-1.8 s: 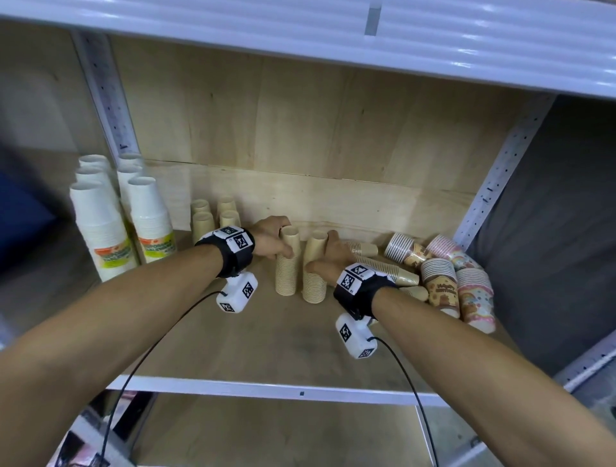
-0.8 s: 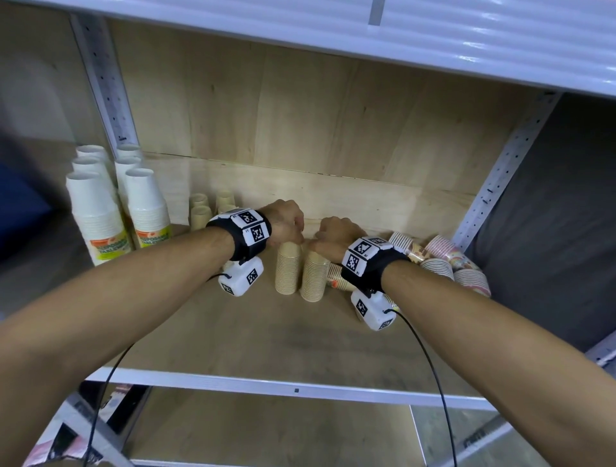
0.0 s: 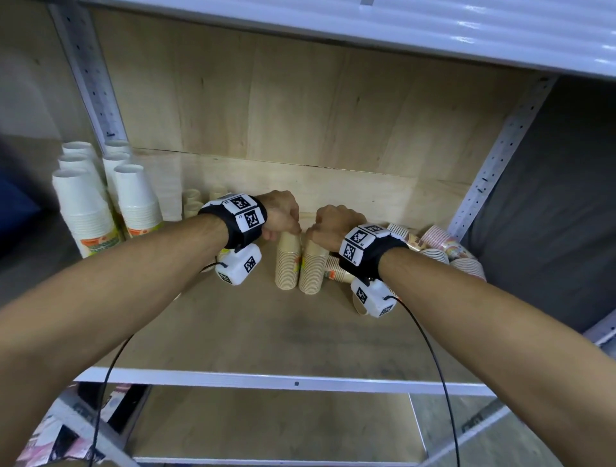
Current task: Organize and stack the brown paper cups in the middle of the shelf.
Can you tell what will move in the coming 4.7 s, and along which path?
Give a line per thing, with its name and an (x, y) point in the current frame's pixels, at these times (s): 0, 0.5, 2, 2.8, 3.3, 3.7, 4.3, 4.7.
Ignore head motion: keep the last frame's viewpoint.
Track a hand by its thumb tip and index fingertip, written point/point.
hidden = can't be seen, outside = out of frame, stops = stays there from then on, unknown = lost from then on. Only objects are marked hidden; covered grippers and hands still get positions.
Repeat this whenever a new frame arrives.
stack of brown paper cups: (287, 262) (290, 261) (248, 258) (202, 258) (217, 242) stops
stack of brown paper cups: (313, 267) (317, 268) (281, 262) (231, 254) (243, 227) stops
left hand: (300, 230)/(295, 226) (296, 232)/(301, 227) (252, 229)/(260, 221) (207, 228)/(206, 221) (230, 206)/(229, 200) (306, 220)/(308, 208) (343, 272)/(355, 254) (340, 280)/(351, 261)
right hand: (311, 232)/(320, 228) (308, 234)/(319, 229) (280, 229)/(289, 226) (222, 223)/(222, 221) (258, 221)/(259, 202) (341, 233)/(339, 215) (396, 297)/(385, 271) (392, 299)/(383, 279)

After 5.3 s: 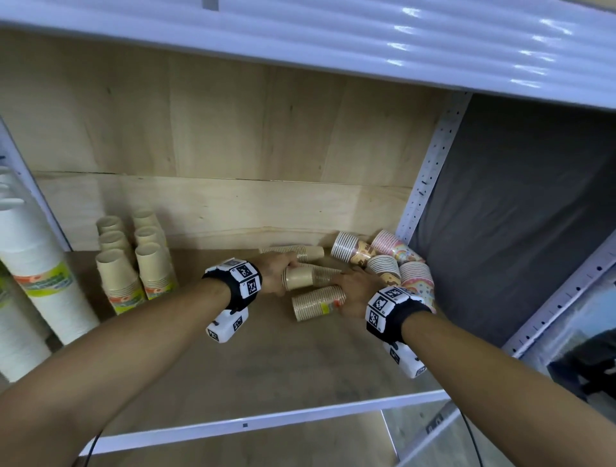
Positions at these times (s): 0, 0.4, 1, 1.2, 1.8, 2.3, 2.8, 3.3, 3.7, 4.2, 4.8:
stack of brown paper cups: (295, 278) (271, 274) (269, 277) (269, 280) (268, 281) (267, 283) (219, 294) (131, 310) (117, 320) (109, 283) (109, 283)
stack of brown paper cups: (319, 303) (300, 290) (295, 284) (295, 283) (295, 285) (293, 285) (250, 291) (170, 309) (157, 311) (149, 271) (149, 271)
left hand: (281, 292)/(293, 268) (282, 279)/(283, 244) (283, 273)/(273, 247) (288, 248)/(276, 237) (285, 244)/(282, 234) (278, 248)/(278, 242) (225, 254)/(227, 250) (131, 275)/(130, 266) (119, 282)/(118, 276) (121, 259)/(126, 254) (241, 224)/(242, 212)
right hand: (334, 304)/(326, 281) (312, 290)/(311, 267) (291, 268)/(296, 249) (288, 247)/(302, 238) (286, 251)/(301, 242) (293, 251)/(293, 243) (241, 261)/(243, 250) (154, 282)/(156, 266) (141, 282)/(145, 268) (153, 265)/(168, 251) (286, 246)/(290, 233)

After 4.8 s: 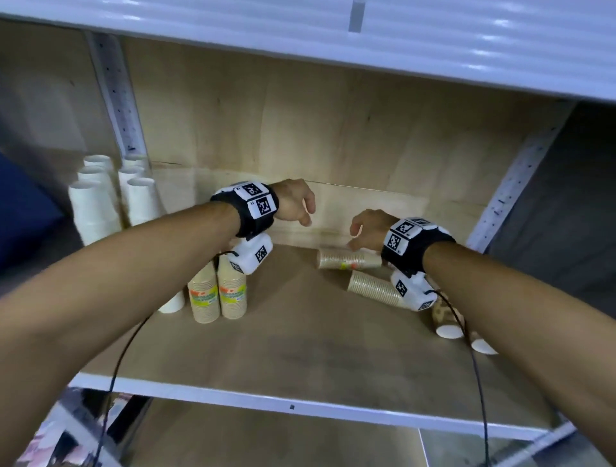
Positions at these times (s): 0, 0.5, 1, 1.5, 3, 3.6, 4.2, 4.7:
stack of brown paper cups: (348, 259) (348, 259) (362, 256) (361, 259) (346, 265) stops
stack of brown paper cups: (375, 289) (379, 286) (376, 285) (374, 285) (369, 274) stops
left hand: (311, 221)/(312, 210) (349, 251)/(354, 234) (349, 268)/(352, 255) (341, 270)/(351, 251) (359, 255)/(348, 235) (360, 237)/(357, 231) stops
right hand: (349, 247)/(354, 236) (383, 286)/(385, 269) (387, 306)/(379, 273) (394, 303)/(383, 272) (372, 242)/(372, 231) (373, 243)/(375, 240) (367, 245)/(374, 247) (369, 247)/(372, 248)

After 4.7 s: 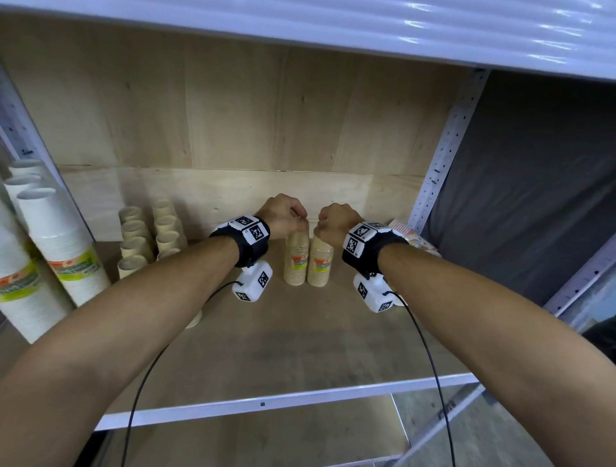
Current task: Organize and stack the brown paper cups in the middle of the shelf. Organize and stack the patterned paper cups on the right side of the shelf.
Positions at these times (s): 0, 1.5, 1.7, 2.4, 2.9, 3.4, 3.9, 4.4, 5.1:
stack of brown paper cups: (296, 257) (197, 317) (162, 329) (128, 341) (127, 300) stops
stack of brown paper cups: (321, 260) (245, 312) (209, 331) (169, 341) (189, 332) stops
brown patterned cup stack: (364, 238) (364, 238) (364, 238) (364, 238) (364, 238) (364, 238) (371, 242) (376, 244) (381, 216)
left hand: (307, 224)/(306, 216) (191, 270)/(202, 262) (152, 283)/(168, 272) (122, 301)/(138, 285) (195, 223)/(206, 212) (329, 217)/(334, 204) (368, 246)/(380, 226) (368, 258)/(378, 233) (379, 236)/(376, 208)
right hand: (320, 231)/(323, 232) (237, 272)/(245, 262) (204, 285)/(211, 273) (150, 295)/(168, 280) (230, 232)/(238, 221) (379, 230)/(388, 227) (431, 264)/(434, 258) (416, 287)/(446, 262) (434, 260)/(450, 254)

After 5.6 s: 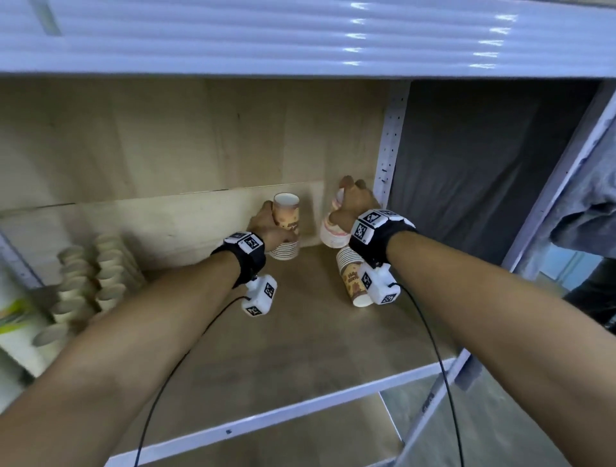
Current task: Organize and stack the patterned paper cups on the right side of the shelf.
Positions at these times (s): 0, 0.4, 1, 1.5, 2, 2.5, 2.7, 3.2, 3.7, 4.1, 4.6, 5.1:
brown patterned cup stack: (285, 226) (264, 263) (259, 276) (243, 282) (191, 299) (188, 298) (184, 275) stops
pink patterned cup stack: (336, 222) (295, 265) (293, 276) (277, 277) (230, 292) (227, 291) (225, 261) stops
brown patterned cup stack: (354, 277) (354, 277) (354, 277) (354, 277) (354, 277) (354, 277) (354, 277) (354, 277) (355, 283) (357, 287) (358, 277) (321, 245)
pink patterned cup stack: (364, 242) (364, 242) (364, 242) (364, 242) (364, 242) (364, 242) (364, 242) (364, 242) (361, 243) (360, 244) (359, 242) (350, 247)
left hand: (299, 236)/(283, 212) (281, 273)/(261, 247) (273, 257)/(262, 235) (248, 260)/(250, 247) (205, 276)/(192, 272) (197, 267)/(197, 252) (215, 243)/(222, 227) (308, 255)/(318, 230) (345, 286)/(367, 261) (347, 290)/(365, 270) (346, 287)/(362, 263) (332, 254)/(324, 232)
right hand: (336, 216)/(343, 190) (292, 255)/(291, 231) (286, 256)/(291, 234) (271, 250)/(273, 238) (212, 269)/(220, 259) (221, 275)/(222, 241) (245, 260)/(243, 227) (353, 249)/(354, 229) (371, 250)/(380, 231) (365, 255)/(371, 235) (361, 252)/(368, 238) (353, 248)/(362, 228)

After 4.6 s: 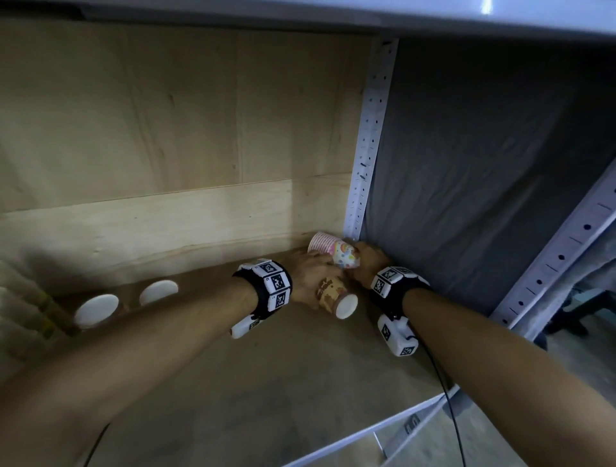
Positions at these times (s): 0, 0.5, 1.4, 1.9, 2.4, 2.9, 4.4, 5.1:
brown patterned cup stack: (97, 312) (97, 312) (97, 312) (97, 312) (97, 312) (97, 312) (97, 312) (117, 348)
pink patterned cup stack: (159, 294) (159, 294) (159, 294) (159, 294) (159, 294) (159, 294) (159, 294) (172, 331)
brown patterned cup stack: (334, 296) (288, 261) (279, 294) (278, 294) (260, 256) (259, 252) hidden (252, 249)
pink patterned cup stack: (335, 250) (323, 268) (321, 305) (318, 297) (296, 254) (293, 244) hidden (290, 244)
left hand: (320, 309)/(339, 278) (302, 272)/(293, 243) (296, 263)/(283, 249) (292, 259)/(280, 257) (269, 232)/(265, 219) (269, 233)/(267, 216) (140, 264)/(140, 237) (114, 317)/(117, 296)
right hand: (337, 262)/(346, 243) (327, 261)/(338, 235) (308, 257)/(320, 249) (305, 260)/(310, 248) (294, 235)/(291, 224) (288, 227)/(282, 221) (174, 258)/(177, 235) (147, 309)/(160, 292)

